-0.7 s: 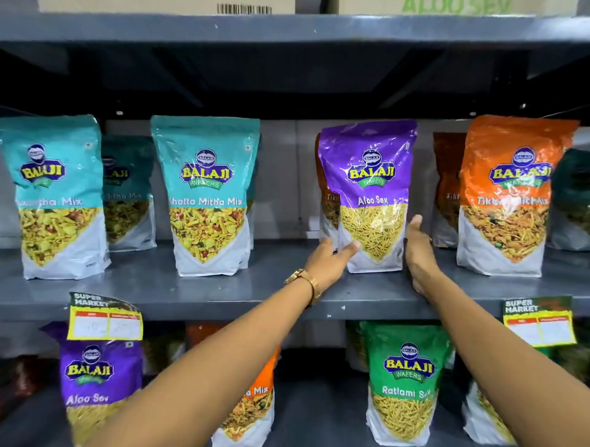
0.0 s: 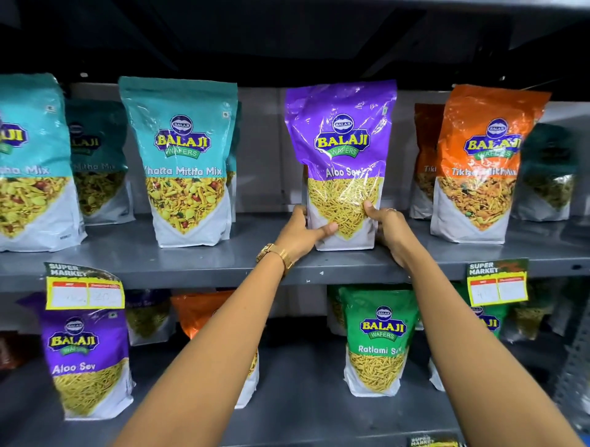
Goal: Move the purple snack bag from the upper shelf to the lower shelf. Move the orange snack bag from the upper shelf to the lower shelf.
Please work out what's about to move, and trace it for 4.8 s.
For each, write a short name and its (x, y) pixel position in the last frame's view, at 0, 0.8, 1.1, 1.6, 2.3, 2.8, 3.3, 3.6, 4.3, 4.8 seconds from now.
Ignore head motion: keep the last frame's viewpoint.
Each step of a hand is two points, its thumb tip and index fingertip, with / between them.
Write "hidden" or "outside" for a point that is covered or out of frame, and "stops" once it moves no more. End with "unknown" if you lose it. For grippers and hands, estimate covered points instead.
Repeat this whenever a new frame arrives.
purple Balaji Aloo Sev snack bag: (342, 168) (323, 274) (304, 355) (297, 358) (302, 350) stops
orange Balaji Tikha Mitha Mix snack bag: (210, 323) (210, 323) (210, 323) (210, 323) (210, 323) (181, 341) (120, 408) outside (294, 283) (349, 165)
left hand: (337, 224)/(315, 214) (306, 406)/(282, 356) outside/(274, 391) (285, 424)/(271, 385) (215, 405)/(196, 397) (205, 398)/(194, 383) outside outside (280, 394)/(271, 341) (337, 233)/(311, 235)
right hand: (359, 199)/(357, 221) (350, 364)/(342, 336) (324, 424)/(325, 394) (312, 403)/(318, 389) (251, 404)/(252, 402) (232, 385)/(244, 369) outside/(207, 433) outside (366, 352)/(353, 330) (375, 215)/(370, 224)

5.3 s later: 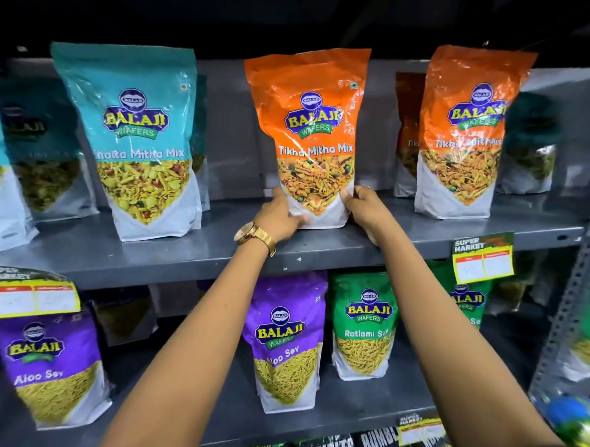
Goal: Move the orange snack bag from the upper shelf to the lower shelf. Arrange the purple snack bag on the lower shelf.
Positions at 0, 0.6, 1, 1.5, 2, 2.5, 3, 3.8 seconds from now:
purple Balaji Aloo Sev snack bag: (286, 341) (286, 341) (286, 341) (286, 341) (286, 341) (273, 341) (213, 345) (206, 339)
orange Balaji Tikha Mitha Mix snack bag: (313, 140) (319, 142) (329, 142) (321, 144) (318, 159) stops
left hand: (307, 215)/(282, 198) (309, 220)/(285, 186) (313, 216)/(291, 185) (307, 216)/(281, 190) (293, 373)/(271, 340) (277, 397)/(258, 367) (209, 394)/(195, 369) (198, 393)/(184, 374)
right hand: (340, 188)/(340, 199) (351, 196)/(349, 199) (363, 196)/(357, 198) (363, 191)/(374, 183) (339, 364)/(336, 360) (288, 390)/(300, 375) (223, 397)/(240, 380) (212, 391)/(230, 373)

